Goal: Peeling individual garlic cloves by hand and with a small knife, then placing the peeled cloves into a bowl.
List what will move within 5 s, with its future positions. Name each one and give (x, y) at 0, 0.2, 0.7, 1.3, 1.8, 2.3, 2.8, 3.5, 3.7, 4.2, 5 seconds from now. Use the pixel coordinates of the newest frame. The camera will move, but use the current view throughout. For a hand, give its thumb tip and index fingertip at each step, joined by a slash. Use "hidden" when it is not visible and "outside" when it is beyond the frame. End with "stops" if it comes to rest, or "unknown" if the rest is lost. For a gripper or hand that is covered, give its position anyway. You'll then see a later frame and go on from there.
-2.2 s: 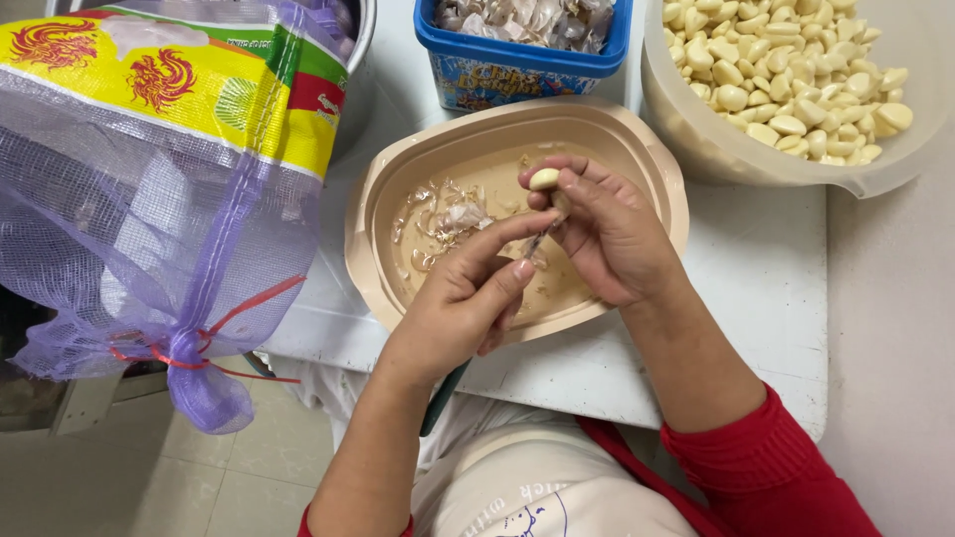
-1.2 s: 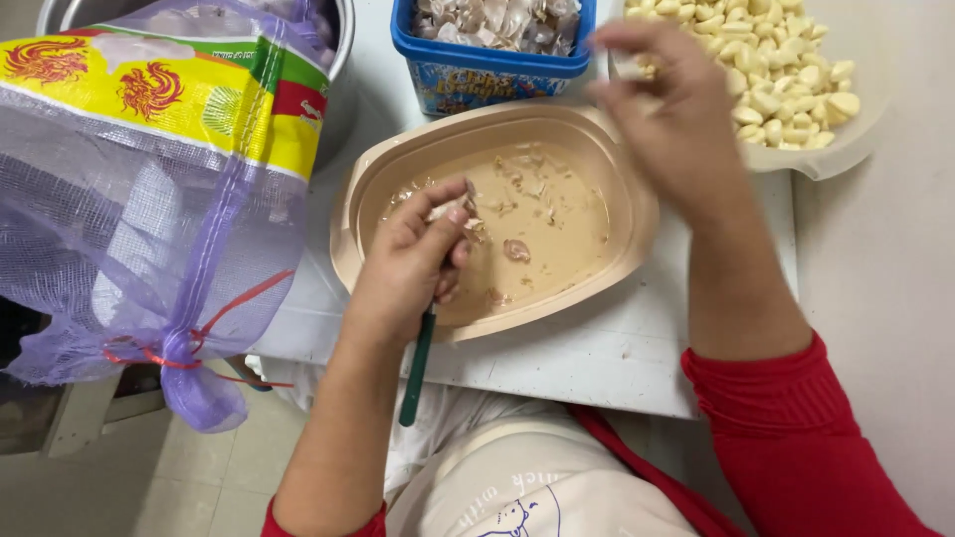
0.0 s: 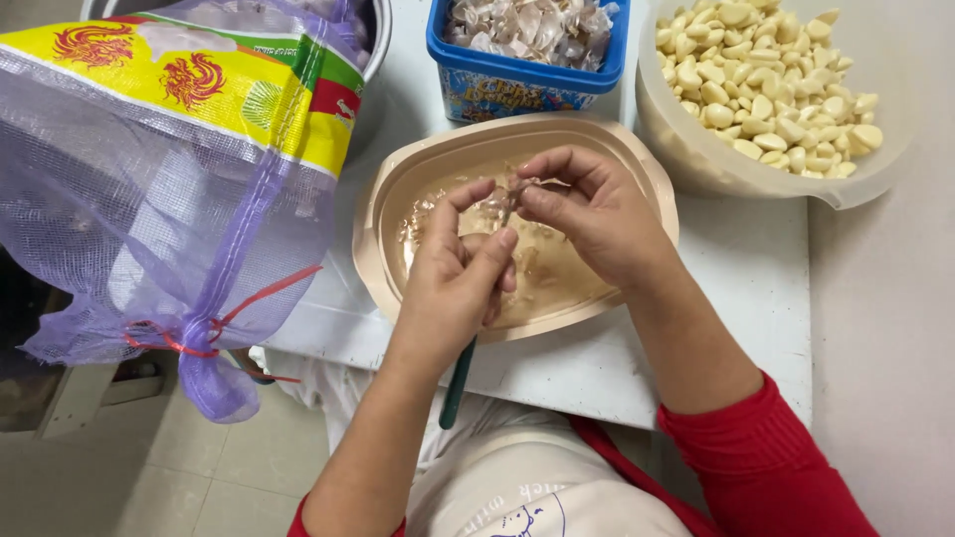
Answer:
small garlic clove: (521, 188) (528, 188) (522, 198) (516, 197) (504, 202) (505, 203) (512, 200) (517, 203) (524, 194) (520, 194) (516, 196)
left hand: (505, 232)/(496, 190) (508, 227)/(504, 184) (517, 235)/(512, 183) (504, 232)/(509, 193) (490, 226)/(497, 197) (483, 223)/(491, 196) (489, 228)/(495, 200) (474, 219)/(476, 193) (471, 218)/(467, 187) (506, 232)/(508, 183) (507, 236)/(504, 183)
right hand: (525, 193)/(522, 168) (526, 191)/(524, 166) (531, 194)/(524, 176) (515, 206)/(525, 186) (503, 216)/(517, 196) (511, 211)/(513, 181) (519, 206)/(518, 179) (532, 203)/(522, 185) (541, 200)/(532, 173) (525, 203)/(526, 176) (519, 202)/(522, 177)

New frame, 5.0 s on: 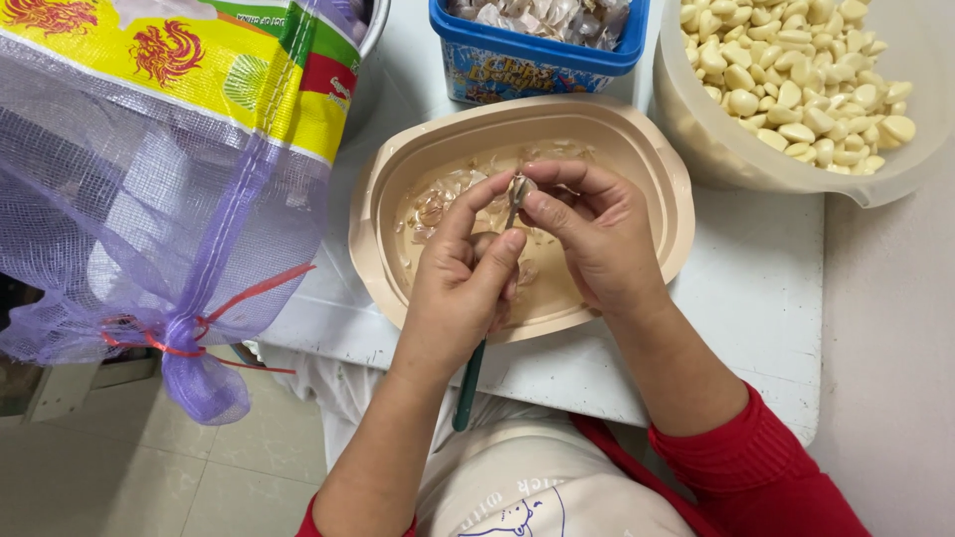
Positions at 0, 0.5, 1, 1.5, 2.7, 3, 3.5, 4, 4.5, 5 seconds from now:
small garlic clove: (524, 188) (528, 190) (524, 188) (528, 190) (528, 185) (529, 185) (530, 185) (527, 185) (535, 185) (542, 182)
left hand: (515, 233)/(512, 175) (510, 230)/(514, 183) (507, 225)/(511, 175) (500, 224)/(510, 177) (512, 230)/(514, 171) (502, 222)/(513, 175) (511, 231)/(514, 177) (498, 225)/(508, 176) (504, 228)/(514, 181) (520, 238)/(537, 193)
right hand: (527, 194)/(531, 167) (524, 197)/(532, 167) (530, 188)/(532, 166) (541, 184)/(533, 164) (520, 197)/(529, 159) (526, 193)/(531, 158) (527, 198)/(529, 163) (532, 183)/(524, 154) (541, 180)/(531, 158) (559, 172)/(528, 159)

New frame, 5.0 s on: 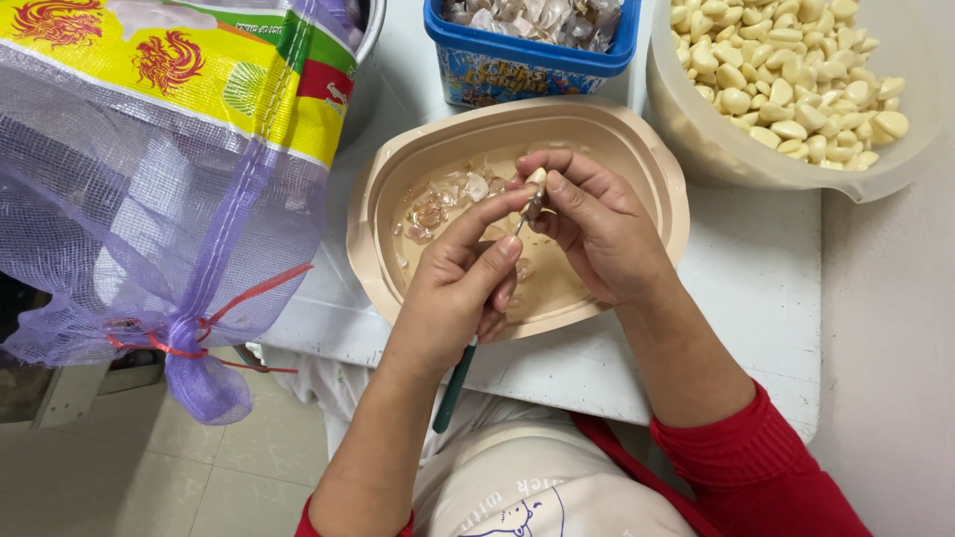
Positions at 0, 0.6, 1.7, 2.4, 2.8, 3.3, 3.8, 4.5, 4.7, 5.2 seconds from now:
left hand: (514, 238)/(530, 193) (502, 238)/(518, 191) (499, 232)/(503, 168) (514, 232)/(525, 174) (498, 233)/(511, 183) (518, 236)/(527, 182) (505, 231)/(518, 184) (496, 229)/(506, 182) (497, 231)/(507, 183) (496, 227)/(496, 168)
right hand: (551, 172)/(522, 160) (561, 173)/(539, 163) (559, 165)/(549, 162) (541, 177)/(537, 177) (546, 170)/(528, 173) (542, 174)/(540, 168) (548, 170)/(536, 153) (541, 193)/(528, 154) (556, 185)/(544, 148) (555, 175)/(546, 157)

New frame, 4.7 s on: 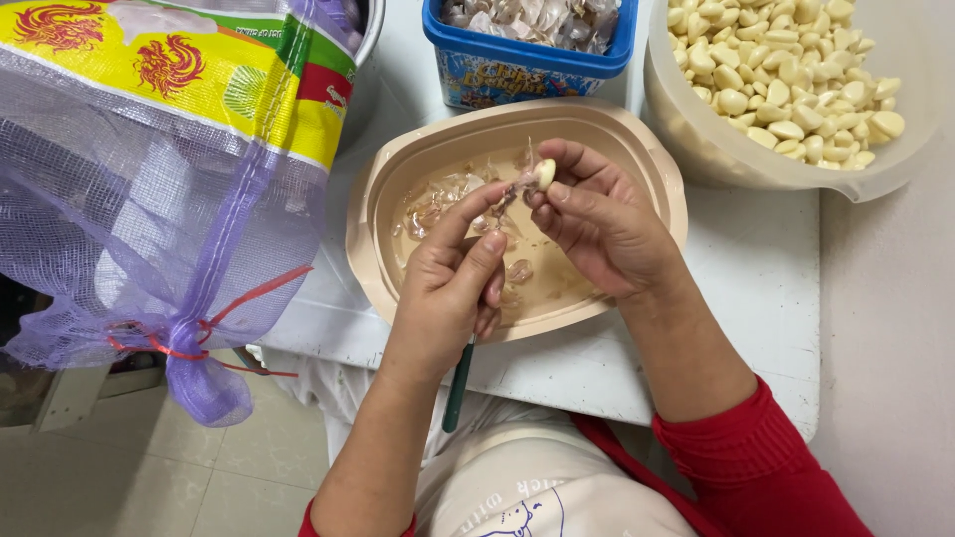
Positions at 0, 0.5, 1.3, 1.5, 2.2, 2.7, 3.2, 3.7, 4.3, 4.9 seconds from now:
small green-handled knife: (476, 307) (479, 304) (486, 306) (481, 306) (479, 312) (439, 314) (408, 297) stops
small garlic clove: (545, 173) (541, 179) (532, 198) (527, 198) (755, 48) hidden hidden hidden hidden hidden
clump of wet garlic skins: hidden hidden hidden hidden (472, 207) (472, 207) (472, 207) (452, 265) (471, 319) (466, 326)
left hand: (495, 232)/(505, 185) (494, 229)/(493, 170) (507, 236)/(518, 185) (493, 230)/(501, 180) (505, 228)/(514, 222) (481, 225)/(495, 186) (404, 209)/(417, 170) (405, 213)/(413, 175) stops
right hand: (554, 186)/(542, 150) (553, 177)/(544, 159) (543, 179)/(532, 178) (538, 184)/(526, 176) (753, 59)/(778, 19) (600, 156)/(578, 142) (513, 184)/(514, 182) (485, 297)/(470, 254) (497, 319)/(492, 328) (483, 320)/(467, 324)

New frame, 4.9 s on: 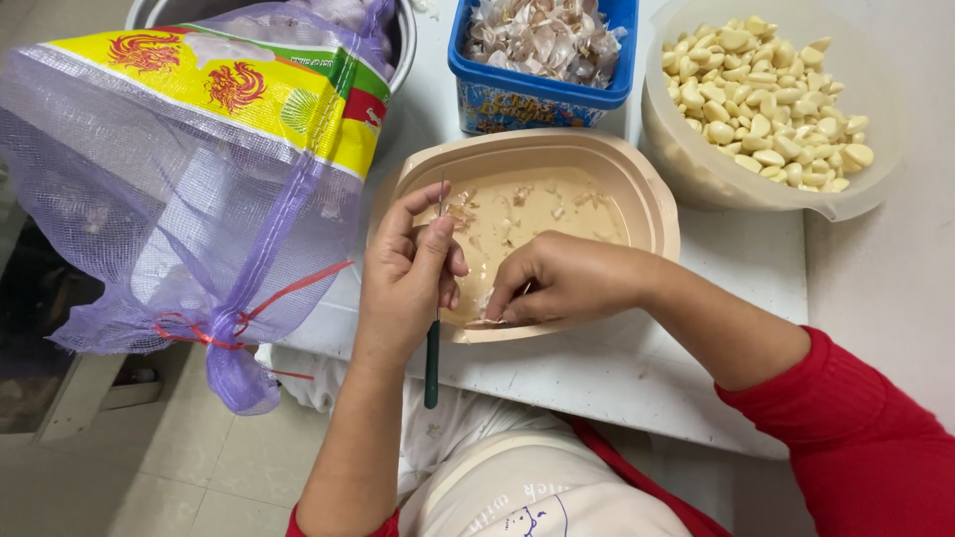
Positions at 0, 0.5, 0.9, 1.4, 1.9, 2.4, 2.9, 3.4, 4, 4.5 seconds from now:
clump of wet garlic skins: (491, 316) (537, 245) hidden hidden hidden hidden hidden hidden hidden hidden
left hand: (440, 221)/(447, 188) (441, 222)/(448, 189) (444, 222)/(449, 193) (439, 222)/(446, 189) (425, 217)/(428, 179) (428, 217)/(430, 178) (426, 219)/(429, 181) (428, 219)/(433, 182) stops
right hand: (502, 318)/(487, 322) (537, 247)/(522, 242) unknown

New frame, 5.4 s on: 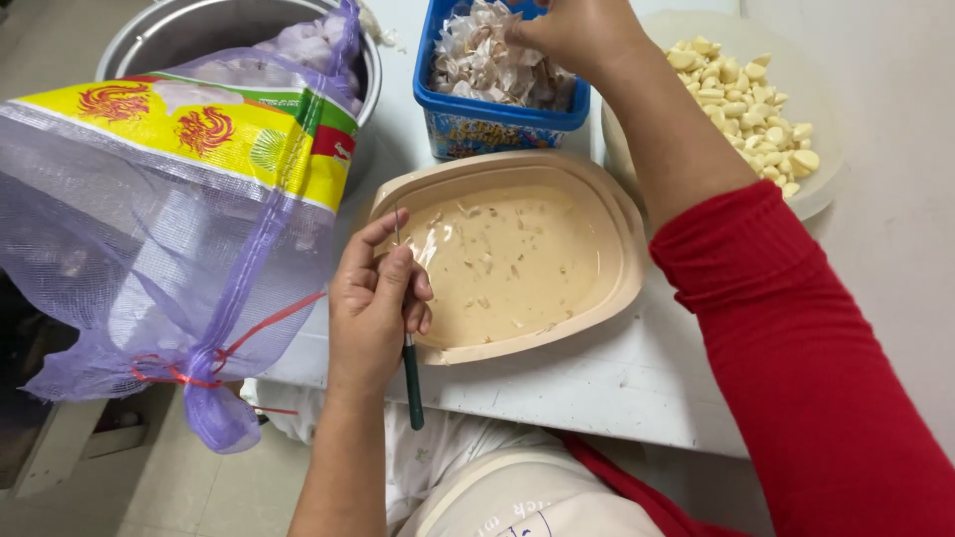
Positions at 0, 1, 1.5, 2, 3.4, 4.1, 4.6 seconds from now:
small green-handled knife: (406, 321) (405, 318) (406, 318) (405, 318) (427, 319) (433, 276) (439, 241)
left hand: (403, 251)/(406, 220) (406, 252)/(410, 220) (402, 252)/(408, 216) (404, 251)/(409, 220) (445, 254)/(434, 235) (447, 261)/(447, 259) (449, 303)/(454, 256)
right hand: (506, 34)/outside (533, 63)/(535, 44) (522, 46)/(497, 2) (510, 39)/(488, 1) (519, 268)/(496, 246) (474, 290)/(463, 288) (472, 275)/(461, 254)

